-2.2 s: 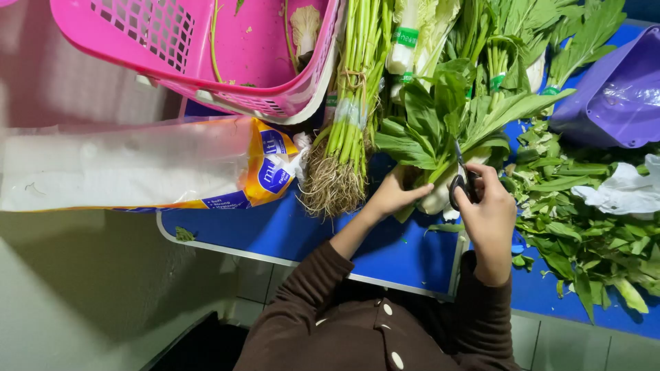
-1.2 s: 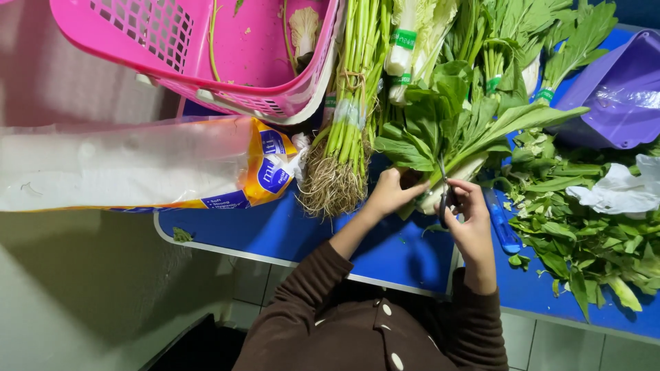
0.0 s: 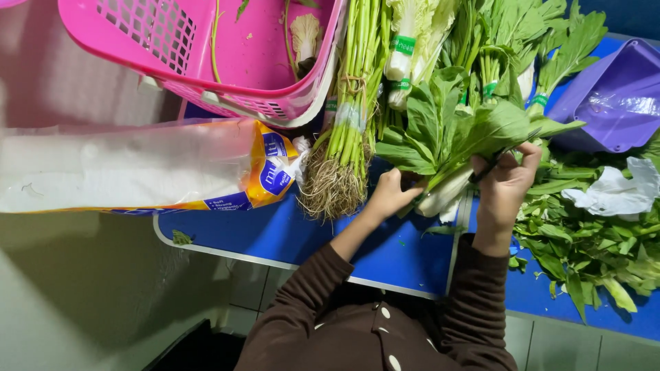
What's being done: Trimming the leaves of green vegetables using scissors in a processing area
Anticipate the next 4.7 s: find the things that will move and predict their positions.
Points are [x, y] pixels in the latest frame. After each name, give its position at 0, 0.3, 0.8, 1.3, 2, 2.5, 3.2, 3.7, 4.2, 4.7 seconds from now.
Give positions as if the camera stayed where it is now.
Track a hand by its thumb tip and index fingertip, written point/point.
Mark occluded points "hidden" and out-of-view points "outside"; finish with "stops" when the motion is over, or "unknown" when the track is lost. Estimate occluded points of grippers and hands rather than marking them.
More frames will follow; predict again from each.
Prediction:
black-handled scissors: [497, 157] [456, 174] [465, 176] [467, 198] [466, 199] [474, 198] [480, 151] [457, 194] [495, 198] [483, 195]
banded bunch of broad-leaf greens: [445, 142] [441, 152] [437, 148] [438, 150] [445, 155] [443, 147] [439, 147] [445, 148] [445, 155] [438, 154]
left hand: [421, 189]/[407, 178] [408, 179]/[404, 178] [419, 183]/[416, 185] [430, 186]/[425, 186] [442, 193]/[430, 189] [435, 198]/[435, 187] [413, 171]/[413, 172] [403, 161]/[408, 154] [417, 174]/[406, 174] [408, 171]/[399, 162]
right hand: [476, 156]/[509, 148] [454, 181]/[468, 163] [442, 171]/[487, 156] [442, 209]/[463, 193] [445, 199]/[470, 190] [448, 202]/[471, 189] [461, 151]/[485, 135] [432, 194]/[457, 179] [465, 197]/[488, 185] [466, 200]/[482, 185]

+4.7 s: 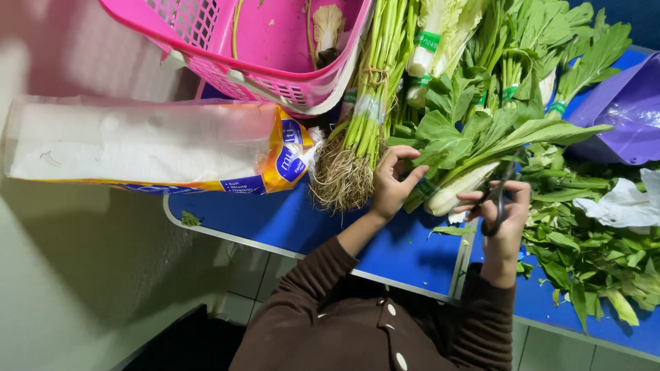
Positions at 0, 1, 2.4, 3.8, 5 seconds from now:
black-handled scissors: [499, 194] [450, 206] [445, 204] [441, 192] [431, 193]
banded bunch of broad-leaf greens: [458, 149] [459, 146] [453, 145] [450, 143] [445, 143]
left hand: [425, 165]/[417, 155] [432, 167]/[425, 144] [426, 167]/[416, 140] [419, 169]/[403, 140] [412, 169]/[401, 140]
right hand: [482, 197]/[499, 184] [439, 209]/[442, 194] [434, 211]/[441, 194] [430, 194]/[435, 180] [427, 198]/[426, 184]

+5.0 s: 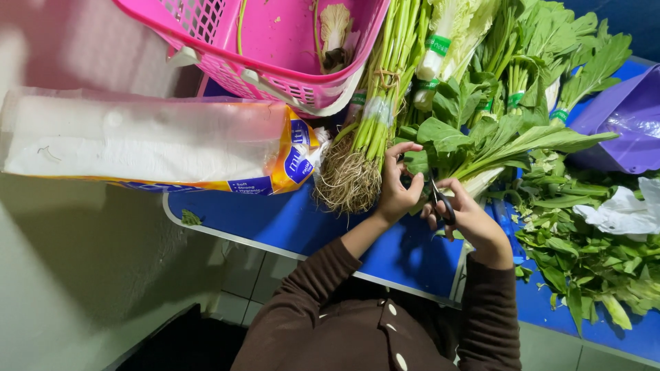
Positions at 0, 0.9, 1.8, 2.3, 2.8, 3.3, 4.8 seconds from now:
black-handled scissors: [437, 198] [449, 205] [477, 197] outside [515, 207] [524, 214] [565, 185]
banded bunch of broad-leaf greens: [454, 148] [457, 148] [468, 149] [466, 145] [478, 148] [481, 145] [482, 160]
left hand: [419, 173]/[409, 144] [418, 176]/[411, 145] [451, 198]/[452, 191] [437, 188]/[440, 175] [460, 197]/[447, 169] [465, 192]/[446, 176] [451, 196]/[436, 183]
right hand: [434, 202]/[432, 189] [443, 220]/[443, 197] [460, 207]/[473, 187] outside [493, 205]/[519, 200] [503, 206]/[536, 199] [540, 177]/[561, 175]

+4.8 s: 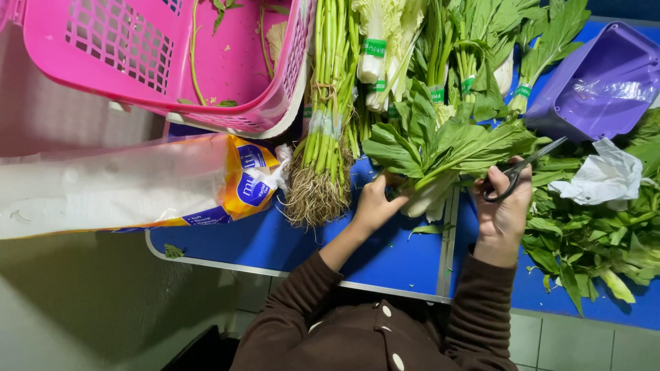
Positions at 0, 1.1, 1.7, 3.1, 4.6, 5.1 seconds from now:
black-handled scissors: [516, 171] [402, 200] [429, 221] [477, 231] [450, 203] [456, 201]
banded bunch of broad-leaf greens: [433, 157] [432, 158] [428, 162] [429, 133] [413, 165] [417, 168]
left hand: [412, 196]/[396, 186] [380, 183]/[380, 166] [410, 190]/[399, 194] [411, 188]/[423, 197] [421, 210]/[403, 188] [414, 202]/[407, 187]
right hand: [490, 167]/[512, 161] [411, 195]/[405, 190] [426, 232]/[419, 212] [457, 225]/[482, 221] [425, 203]/[453, 191] [431, 200]/[458, 189]

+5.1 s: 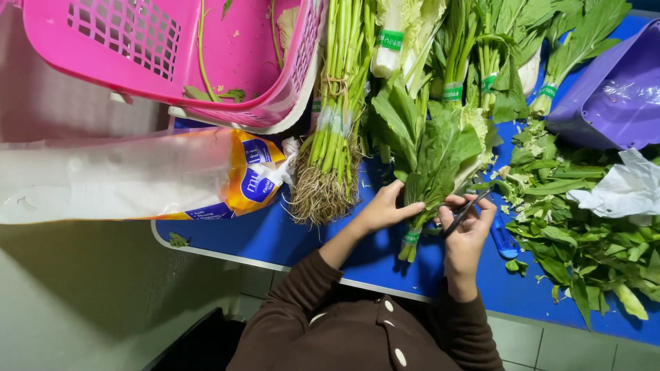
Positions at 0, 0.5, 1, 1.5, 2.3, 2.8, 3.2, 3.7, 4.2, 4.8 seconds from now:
black-handled scissors: [467, 208] [474, 183] [462, 172] [465, 173] [475, 162] [496, 160] [493, 165] [496, 165] [490, 165] [463, 184]
banded bunch of broad-leaf greens: [428, 170] [428, 170] [433, 165] [438, 157] [432, 165] [437, 164] [439, 163] [436, 170] stops
left hand: [422, 206]/[416, 189] [425, 204]/[414, 198] [424, 195]/[403, 194] [451, 163]/[436, 143] [434, 168]/[428, 165] [414, 151]/[420, 146] [415, 160]/[417, 150] [418, 175]/[413, 153] [420, 163]/[421, 161] [418, 163]/[420, 157]
right hand: [441, 205]/[470, 196] [444, 183]/[488, 166] [450, 165]/[475, 151] [447, 165]/[477, 159] [446, 155]/[485, 147] [468, 155]/[492, 149] [464, 158]/[493, 154] [465, 160]/[492, 155] [468, 170]/[501, 147] [444, 202]/[468, 171]

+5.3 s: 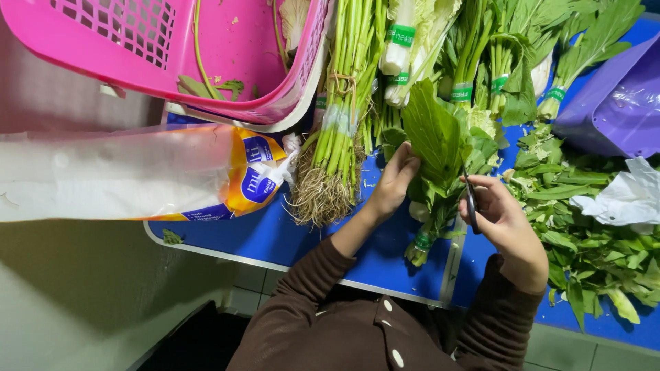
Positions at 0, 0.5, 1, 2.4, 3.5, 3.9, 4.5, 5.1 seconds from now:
black-handled scissors: [470, 198] [462, 195] [450, 192] [449, 190] [446, 183] [461, 183] [617, 213] [468, 170]
left hand: [412, 163]/[417, 162] [445, 181]/[432, 161] [435, 166]/[435, 158] [432, 173]/[441, 169] [433, 174]/[440, 170] [429, 171]/[437, 164] [430, 169]/[430, 161] [437, 171]/[428, 175]
right hand: [458, 211]/[464, 178] [453, 213]/[459, 182] [436, 210]/[447, 176] [431, 204]/[446, 172] [430, 201]/[444, 166] [443, 198]/[461, 167] [658, 228]/[602, 197] [440, 168]/[477, 156]

